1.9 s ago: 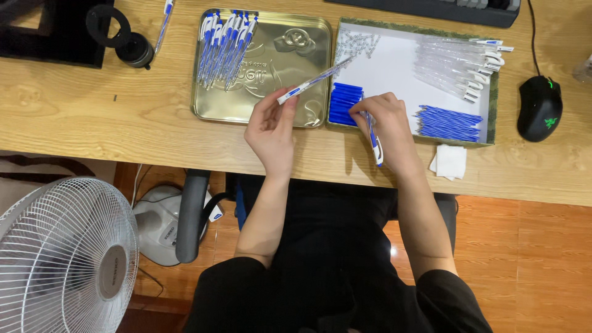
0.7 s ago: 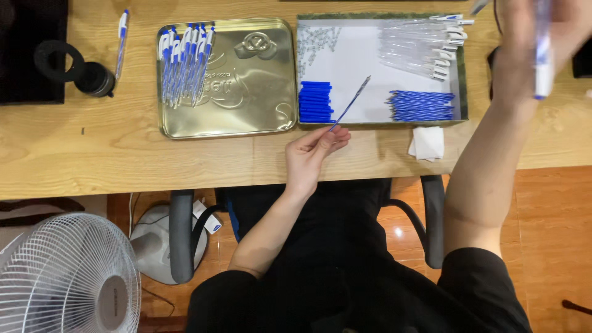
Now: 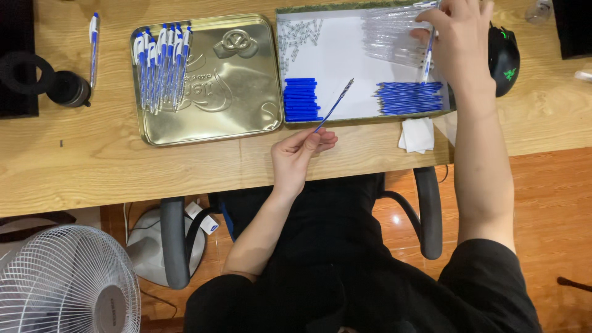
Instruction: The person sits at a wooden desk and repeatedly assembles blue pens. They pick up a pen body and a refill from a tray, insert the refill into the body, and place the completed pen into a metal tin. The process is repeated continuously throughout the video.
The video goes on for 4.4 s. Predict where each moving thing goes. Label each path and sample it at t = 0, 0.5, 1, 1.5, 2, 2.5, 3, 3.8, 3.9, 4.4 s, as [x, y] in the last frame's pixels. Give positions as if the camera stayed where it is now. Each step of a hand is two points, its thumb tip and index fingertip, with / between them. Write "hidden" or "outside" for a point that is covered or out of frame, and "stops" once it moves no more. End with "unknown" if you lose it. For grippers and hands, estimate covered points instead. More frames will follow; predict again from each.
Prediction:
blue and white pen: [429, 48] [397, 66] [347, 121] [429, 109] [427, 116] [357, 128] [357, 170] [341, 184] [343, 182] [381, 186]
blue ink refill: [334, 106] [310, 105] [301, 99] [406, 88] hidden hidden hidden hidden hidden hidden
clear pen barrel with white clip: hidden hidden hidden hidden hidden [296, 128] [296, 137] [299, 141] [302, 141] [346, 177]
left hand: [317, 136]/[324, 130] [292, 140]/[296, 132] [289, 137]/[294, 128] [209, 84]/[205, 69] [182, 84]/[171, 76] [299, 143]/[290, 121] [284, 131]/[272, 106] [288, 146]/[280, 133] [294, 147]/[284, 135] [331, 176]/[334, 171]
right hand: [409, 28]/[421, 18] [343, 47]/[342, 63] [300, 104]/[297, 103] [430, 88]/[420, 91] [405, 99]/[404, 85] [309, 112]/[306, 103] [322, 147]/[321, 126] [302, 157]/[302, 151] [308, 160]/[307, 149] [349, 192]/[348, 179]

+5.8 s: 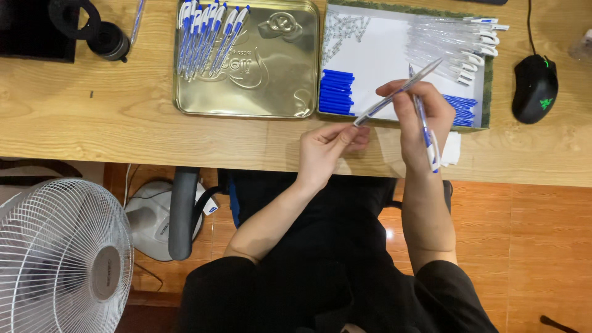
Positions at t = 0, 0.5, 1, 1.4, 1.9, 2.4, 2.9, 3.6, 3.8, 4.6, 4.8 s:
blue and white pen: [424, 120] [421, 111] [418, 103] [416, 96] [406, 53] [468, 116] [467, 130] [407, 148] [420, 147] [406, 163] [408, 165]
blue ink refill: [384, 103] [350, 91] [350, 90] [348, 101] [307, 79] [446, 88] hidden hidden hidden hidden hidden
clear pen barrel with white clip: [229, 40] [229, 40] [229, 40] [229, 40] [229, 40] [229, 40] [238, 34] [356, 137] [337, 139] [370, 119] [374, 119]
blue pen plunger: hidden hidden hidden hidden hidden hidden [259, 7] [368, 124] [345, 100] [337, 109] [341, 107]
left hand: [353, 127]/[358, 125] [328, 121]/[334, 118] [328, 117]/[333, 117] [322, 123]/[325, 119] [288, 114]/[294, 112] [257, 63]/[257, 53] [232, 54]/[231, 50] [358, 140]/[361, 123] [346, 119]/[343, 101] [344, 111]/[345, 101] [350, 112]/[351, 102]

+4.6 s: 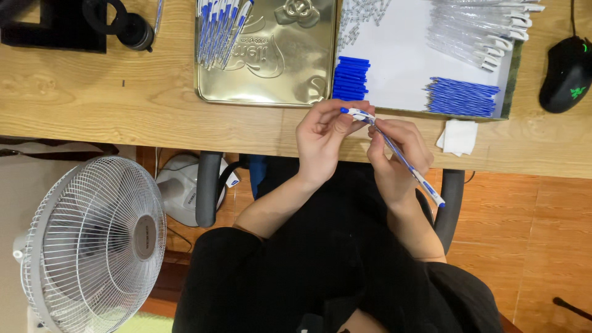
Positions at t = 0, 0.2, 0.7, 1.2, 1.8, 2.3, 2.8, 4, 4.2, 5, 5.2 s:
blue and white pen: [407, 164] [407, 166] [409, 152] [427, 141] [421, 134] [468, 116] [487, 80] [407, 49] [431, 80] [478, 113] [465, 108]
clear pen barrel with white clip: [375, 121] [379, 121] [392, 122] [421, 115] [408, 105] [462, 67] [477, 46] hidden hidden hidden hidden
blue ink refill: hidden hidden hidden hidden hidden [423, 89] [388, 96] [362, 65] [373, 61] [456, 92] hidden
blue pen plunger: [344, 110] [347, 109] [363, 111] [349, 74] hidden hidden hidden hidden hidden hidden hidden
left hand: [350, 113]/[352, 103] [356, 115]/[358, 104] [364, 114]/[361, 102] [360, 77]/[361, 68] [379, 112]/[390, 89] [390, 117]/[400, 97] [366, 117]/[377, 109] [346, 97]/[351, 93] [357, 92]/[358, 93] [249, 54]/[240, 46] [234, 54]/[233, 25]
right hand: [376, 127]/[378, 123] [379, 129]/[379, 124] [385, 126]/[391, 118] [408, 114]/[415, 108] [404, 105]/[411, 92] [448, 82]/[448, 78] [481, 51]/[486, 44] [390, 34]/[397, 51] [389, 50]/[377, 50] [461, 101]/[462, 88] [443, 93]/[444, 79]

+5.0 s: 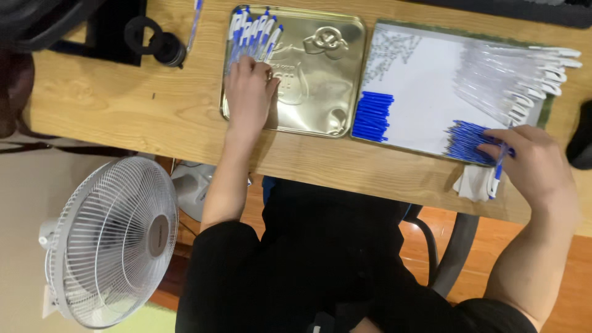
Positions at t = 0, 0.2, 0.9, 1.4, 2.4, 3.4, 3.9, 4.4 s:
blue and white pen: [500, 162] [487, 160] [442, 191] [415, 198] [416, 182] [428, 200] [445, 195] [439, 197]
clear pen barrel with white clip: [268, 51] [273, 58] [376, 162] [395, 154] [408, 156] [433, 166] [441, 166] [439, 166]
blue pen plunger: hidden [287, 35] [398, 138] [366, 139] [379, 143] [380, 133] hidden hidden
left hand: [274, 78]/[266, 70] [260, 77]/[262, 51] [382, 157]/[392, 142] [377, 150]/[382, 136] [391, 154]/[398, 142] [381, 138]/[392, 128] [386, 129]/[383, 125] [383, 131]/[379, 127]
right hand: [483, 147]/[487, 133] [465, 140]/[468, 127] [419, 147]/[404, 135] [397, 167]/[399, 162] [400, 158]/[406, 147] [423, 162]/[426, 159] [435, 164]/[441, 156] [431, 164]/[437, 157]

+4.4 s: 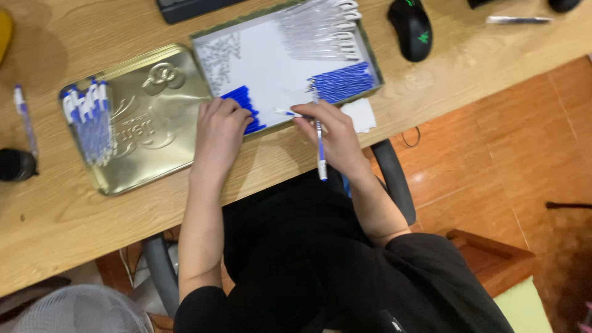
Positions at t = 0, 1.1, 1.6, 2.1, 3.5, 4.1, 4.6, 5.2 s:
blue and white pen: [319, 141] [318, 111] [347, 32] [335, 36] [322, 91] [369, 89] [317, 111] [281, 146]
clear pen barrel with white clip: [303, 117] [291, 89] [322, 14] hidden hidden hidden hidden hidden
blue ink refill: hidden [284, 102] [278, 104] [277, 101] [292, 77] [332, 79] hidden hidden
clear pen barrel with white clip: hidden hidden hidden hidden hidden hidden [114, 114] [250, 170]
blue pen plunger: hidden hidden hidden hidden hidden hidden [116, 88] [251, 134]
left hand: [253, 118]/[249, 117] [276, 127]/[289, 120] [270, 134]/[285, 127] [270, 133]/[286, 128] [236, 141]/[233, 128] [101, 123]/[92, 118] [122, 141]/[117, 121] [252, 155]/[252, 136]
right hand: [295, 118]/[291, 108] [288, 84]/[284, 84] [337, 8]/[343, 1] [314, 11]/[315, 3] [288, 87]/[288, 81] [343, 80]/[342, 75] [288, 104]/[284, 100] [245, 142]/[238, 134]

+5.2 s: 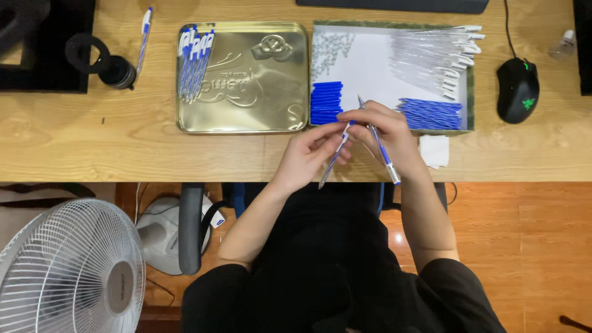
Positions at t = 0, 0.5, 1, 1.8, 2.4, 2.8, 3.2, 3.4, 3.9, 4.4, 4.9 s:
blue and white pen: [379, 142] [418, 158] [406, 167] [407, 174] [385, 168] [399, 151] [403, 144] [402, 141] [437, 151] [555, 76] [440, 93]
clear pen barrel with white clip: [337, 154] [360, 128] [356, 130] [359, 136] [369, 126] [385, 121] [391, 114] [390, 113] [383, 93] [497, 51] [427, 78]
blue ink refill: hidden hidden hidden hidden hidden hidden hidden hidden [372, 99] [371, 128] [334, 110]
blue pen plunger: [352, 122] [328, 114] [325, 122] [330, 136] [336, 124] [305, 92] [321, 100] [325, 98] [335, 91] [348, 82] [348, 82]
left hand: [342, 142]/[348, 125] [343, 126]/[334, 104] [335, 127]/[339, 110] [341, 137]/[345, 123] [342, 127]/[342, 112] [310, 92]/[308, 82] [323, 102]/[313, 99] [323, 106]/[315, 96] [344, 122]/[346, 108] [350, 151]/[356, 146] [324, 139]/[328, 130]
right hand: [349, 126]/[344, 117] [375, 131]/[376, 123] [363, 138]/[367, 134] [365, 141]/[364, 138] [366, 129]/[366, 119] [380, 119]/[382, 115] [384, 115]/[386, 110] [382, 114]/[385, 108] [416, 113]/[403, 100] [508, 39]/[504, 36] [429, 80]/[437, 68]

